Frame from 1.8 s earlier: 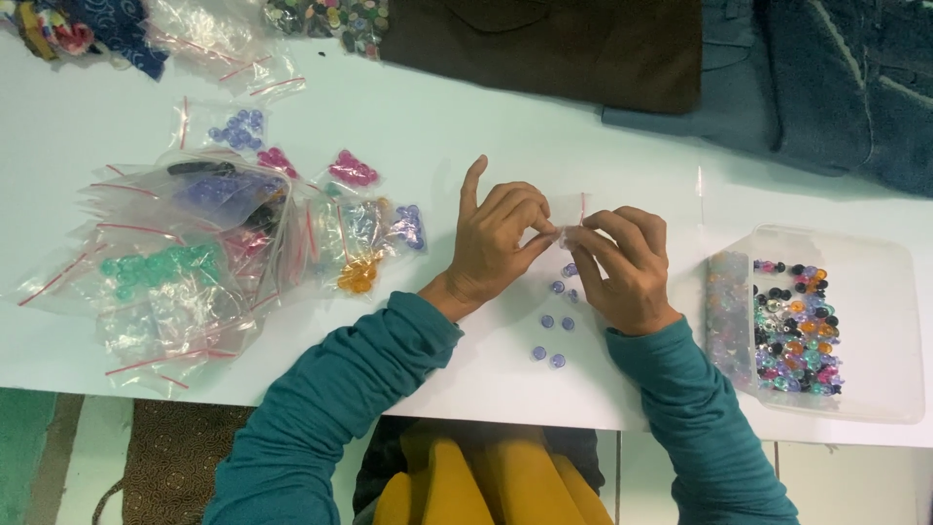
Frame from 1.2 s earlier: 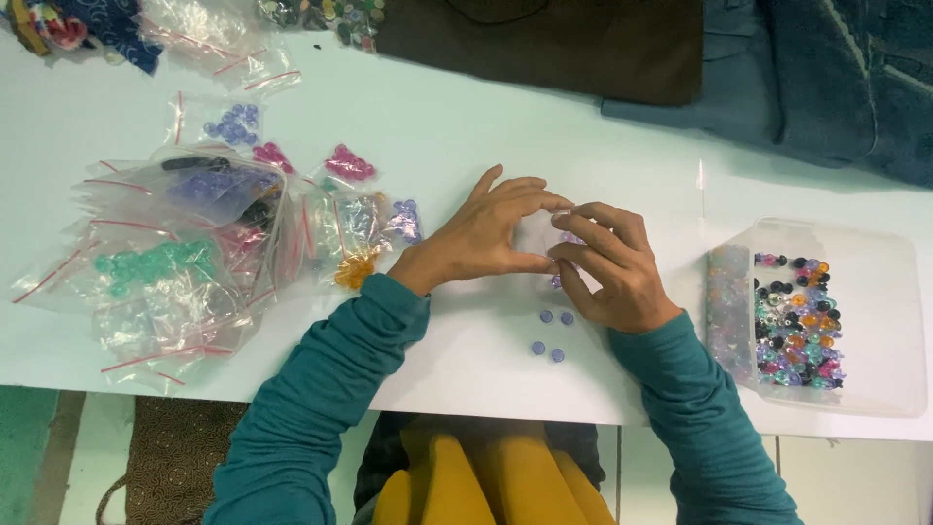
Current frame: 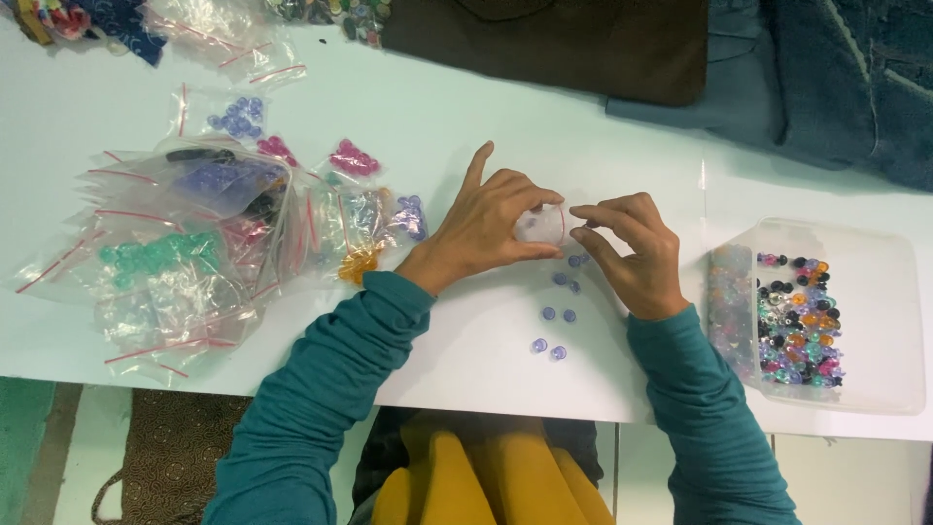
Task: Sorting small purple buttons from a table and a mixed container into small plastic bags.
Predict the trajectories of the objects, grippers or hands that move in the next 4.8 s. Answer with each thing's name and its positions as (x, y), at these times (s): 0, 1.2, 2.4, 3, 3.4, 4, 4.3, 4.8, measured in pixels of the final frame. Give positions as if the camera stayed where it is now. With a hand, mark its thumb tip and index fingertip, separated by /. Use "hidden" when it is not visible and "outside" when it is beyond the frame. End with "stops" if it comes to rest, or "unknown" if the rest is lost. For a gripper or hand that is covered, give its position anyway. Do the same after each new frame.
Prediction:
small clear zip bag: (541, 226) (541, 227) (532, 212) (548, 242) (541, 225) (542, 233) (552, 258) (546, 242)
pair of purple buttons: (579, 260) (592, 235) hidden hidden hidden hidden hidden hidden
pair of purple buttons: (567, 281) (567, 281) (563, 282) (589, 251) hidden hidden hidden hidden
pair of purple buttons: (558, 314) (558, 314) (558, 314) (558, 314) (558, 314) (568, 289) (582, 262) hidden
left hand: (561, 252)/(559, 202) (560, 257)/(561, 204) (551, 242)/(552, 188) (563, 271)/(570, 219) (559, 256)/(559, 201) (560, 265)/(562, 210) (568, 291)/(578, 236) (566, 275)/(572, 220)
right hand: (574, 227)/(576, 210) (589, 243)/(587, 225) (568, 292)/(556, 274) (585, 257)/(583, 236) (576, 294)/(570, 279) (569, 305)/(558, 282) (582, 274)/(580, 251) (591, 277)/(593, 258)

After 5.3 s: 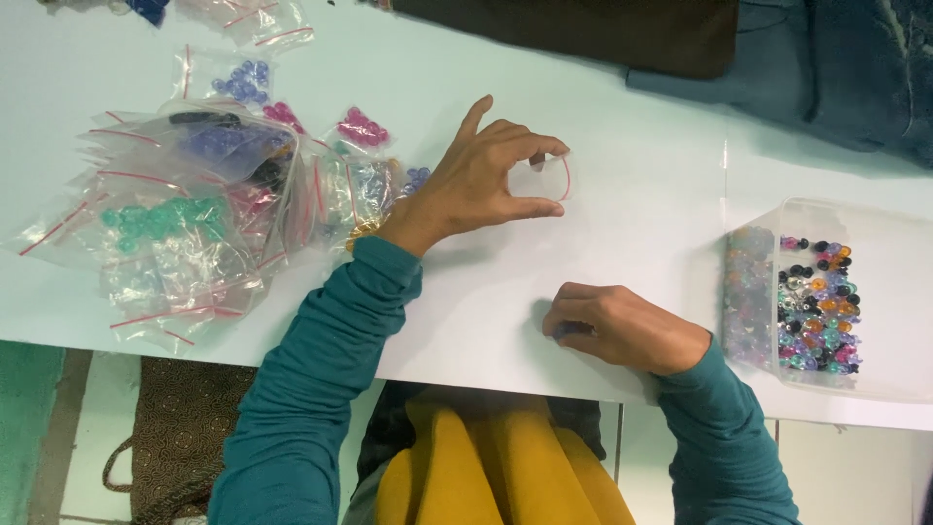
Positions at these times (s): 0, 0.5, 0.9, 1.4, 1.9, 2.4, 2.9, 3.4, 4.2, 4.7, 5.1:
small clear zip bag: (541, 178) (570, 235) (585, 241) (577, 230) (591, 220) (605, 217) (607, 219) (601, 214) (588, 221) (481, 188) (405, 195)
pair of purple buttons: (561, 328) (605, 246) (607, 239) hidden hidden hidden hidden hidden hidden hidden hidden
left hand: (559, 218)/(563, 157) (587, 275)/(598, 213) (601, 276)/(616, 222) (571, 185)/(618, 177) (611, 236)/(623, 210) (606, 232)/(618, 220) (605, 223)/(606, 225) (600, 211)/(600, 203) (599, 223)/(602, 210) (464, 188)/(469, 175) (362, 225)/(367, 199)
right hand: (563, 340)/(550, 336) (602, 255)/(599, 232) (641, 236)/(640, 222) (612, 227)/(632, 183) (609, 224)/(617, 214) (629, 211)/(631, 208) (612, 217)/(615, 214) (611, 217)/(617, 216) (619, 222)/(619, 219) (476, 202)/(478, 190) (377, 223)/(373, 212)

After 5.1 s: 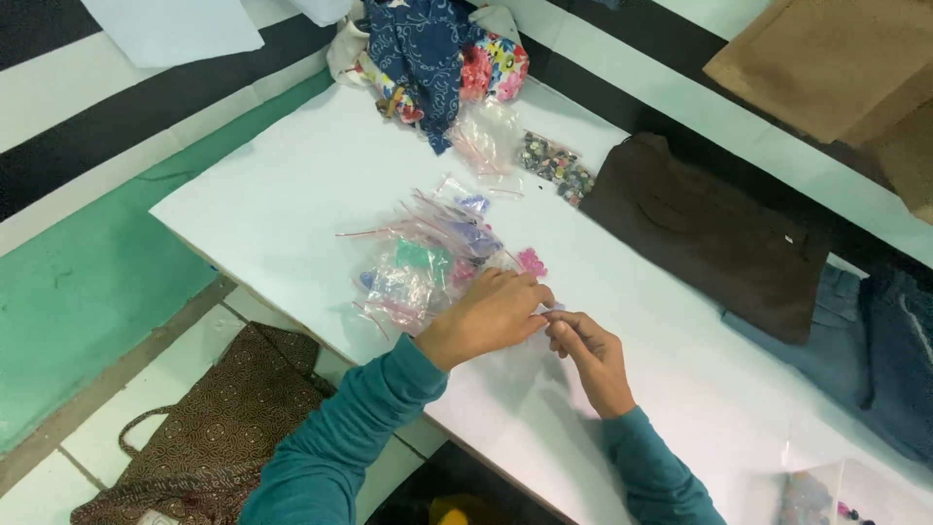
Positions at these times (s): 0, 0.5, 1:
left hand: (543, 319)/(547, 305) (542, 223)/(538, 219) (498, 163)/(506, 148)
right hand: (555, 322)/(545, 315) (574, 257)/(574, 249) (510, 196)/(517, 150)

